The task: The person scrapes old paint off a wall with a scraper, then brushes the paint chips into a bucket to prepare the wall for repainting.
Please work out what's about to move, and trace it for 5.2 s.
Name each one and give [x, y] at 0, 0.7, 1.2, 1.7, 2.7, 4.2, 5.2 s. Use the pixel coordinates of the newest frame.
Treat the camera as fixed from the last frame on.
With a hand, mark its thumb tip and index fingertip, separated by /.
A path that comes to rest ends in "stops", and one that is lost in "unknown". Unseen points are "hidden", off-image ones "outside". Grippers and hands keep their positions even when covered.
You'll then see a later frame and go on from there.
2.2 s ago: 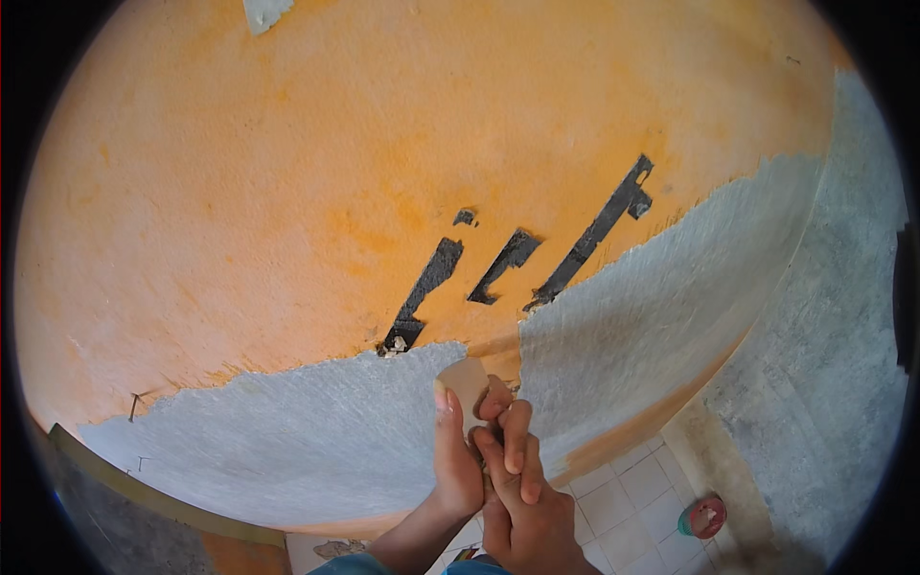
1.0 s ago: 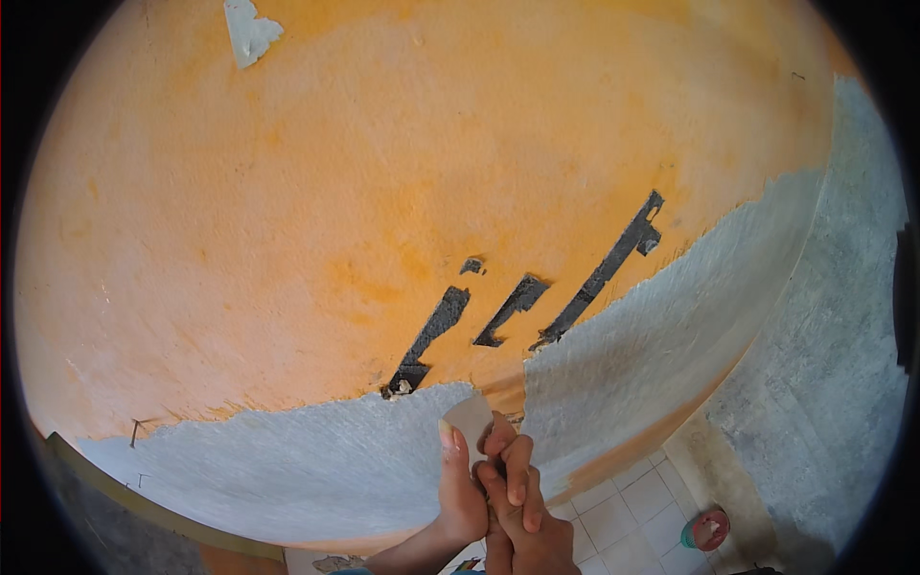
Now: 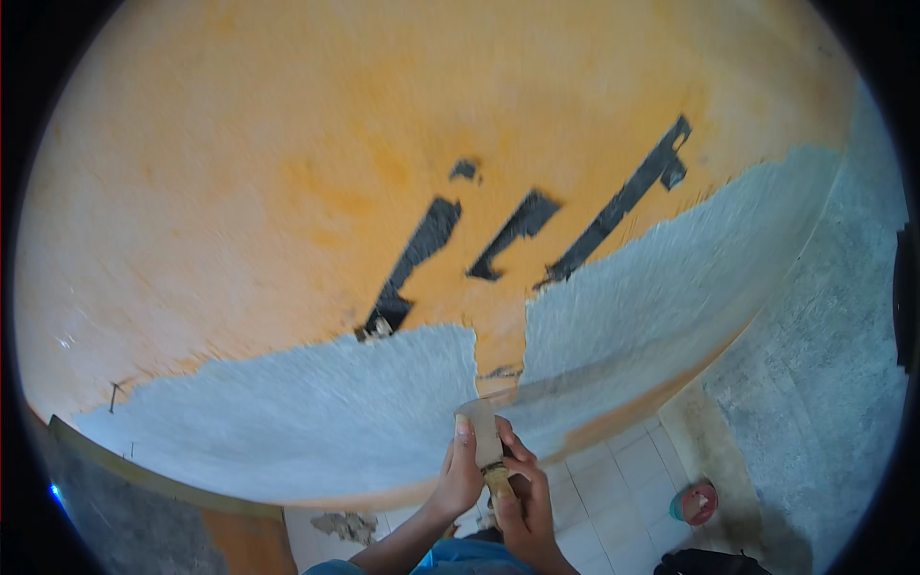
left hand: [455, 419]/[505, 438] [487, 427]/[506, 443] [490, 429]/[507, 447] [491, 429]/[508, 451] stops
right hand: [504, 490]/[496, 469] [504, 474]/[491, 492] [505, 478]/[489, 489] [504, 481]/[494, 496] [506, 475]/[498, 495] stops

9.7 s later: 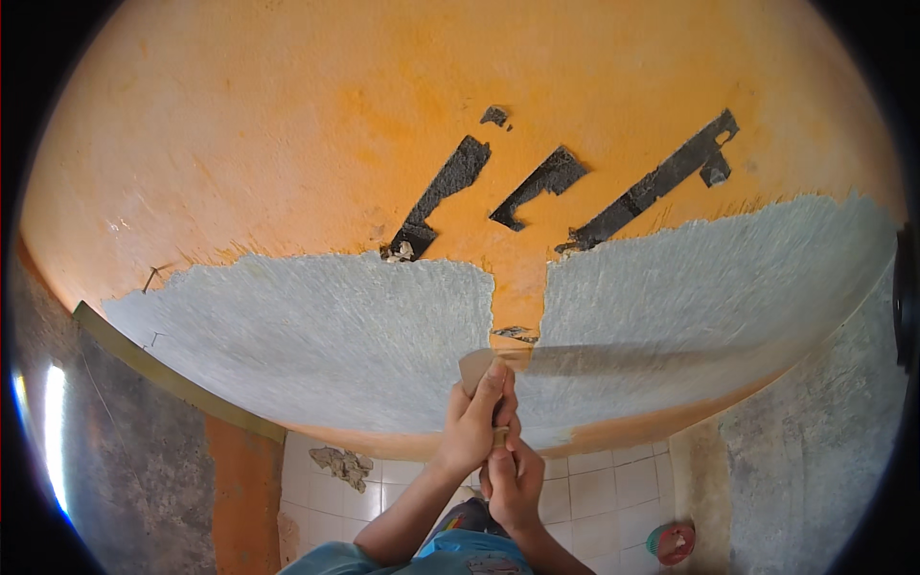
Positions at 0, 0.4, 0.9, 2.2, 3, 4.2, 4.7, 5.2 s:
right hand: [503, 446]/[488, 458] [497, 447]/[482, 456] [497, 444]/[481, 454] [496, 444]/[481, 446] [501, 443]/[486, 442] stops

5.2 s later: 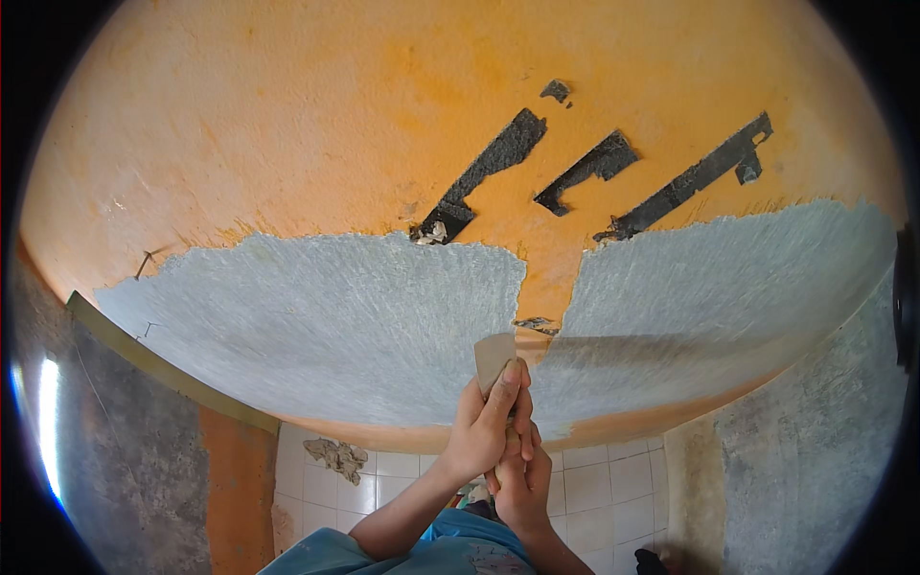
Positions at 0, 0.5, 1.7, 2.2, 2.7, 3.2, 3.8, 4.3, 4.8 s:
metal scraper with wooden handle: [503, 401] [506, 401] [509, 395] [508, 393] [509, 379] [514, 377] [509, 394] [512, 394] [517, 395]

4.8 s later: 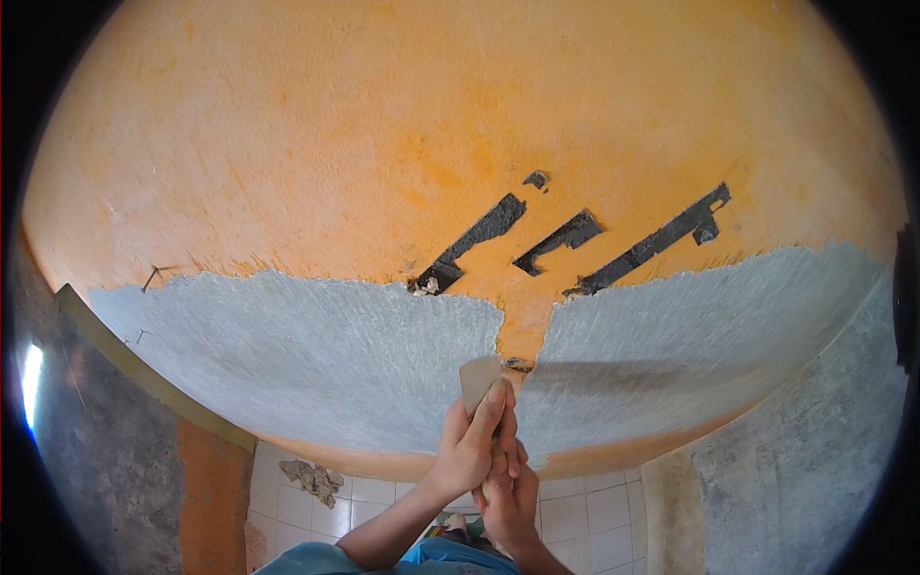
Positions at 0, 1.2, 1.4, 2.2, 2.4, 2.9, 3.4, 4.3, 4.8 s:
metal scraper with wooden handle: [492, 424] [491, 415] [490, 420] [493, 408] [495, 408] [498, 402] [497, 403] [484, 437] [472, 436]
left hand: [496, 386]/[512, 407] [496, 380]/[513, 400] [496, 377]/[514, 398] [497, 369]/[516, 392] [498, 368]/[517, 389] [502, 360]/[525, 383] [502, 357]/[522, 385] [419, 426]/[419, 408] [396, 388]/[347, 347]
right hand: [497, 457]/[480, 451] [498, 455]/[480, 448] [500, 452]/[482, 447] [503, 449]/[482, 444] [504, 452]/[484, 444] [511, 447]/[486, 438] [505, 448]/[487, 436] [478, 472]/[493, 445] [460, 471]/[482, 442]

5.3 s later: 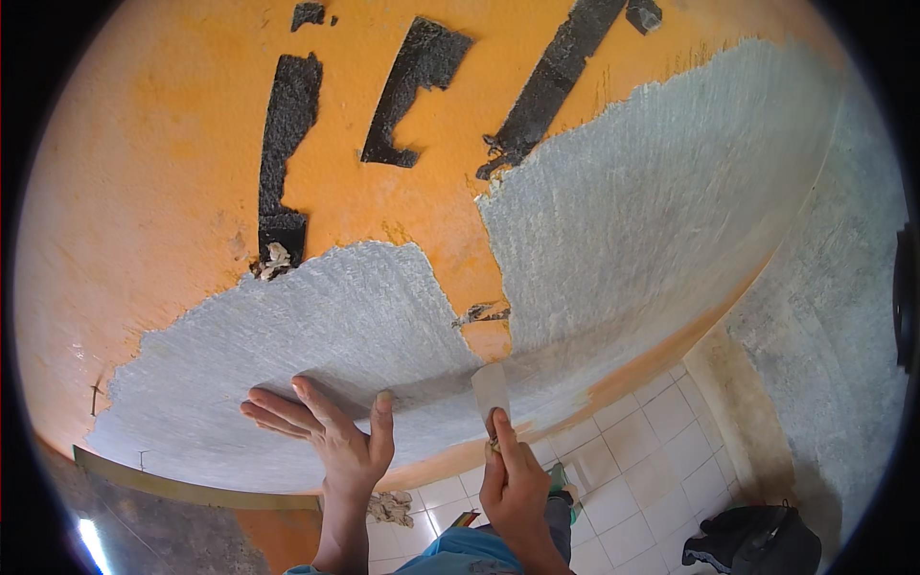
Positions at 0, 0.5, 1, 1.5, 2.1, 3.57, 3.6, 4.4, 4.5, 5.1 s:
metal scraper with wooden handle: [493, 411] [500, 410] [509, 412] [528, 408] [528, 405] [521, 405] [521, 405] [502, 405] stops
left hand: [378, 399]/[293, 379] [385, 399]/[296, 381] [470, 433]/[414, 394] [521, 384]/[551, 387] [521, 380]/[547, 397] [518, 378]/[541, 404] [516, 379]/[538, 404] [504, 382]/[523, 404] stops
right hand: [498, 459]/[502, 419] [504, 457]/[507, 420] [518, 450]/[518, 412] [554, 441]/[546, 447] [553, 435]/[542, 437] [547, 429]/[531, 428] [549, 428]/[532, 426] [519, 443]/[504, 450] stops

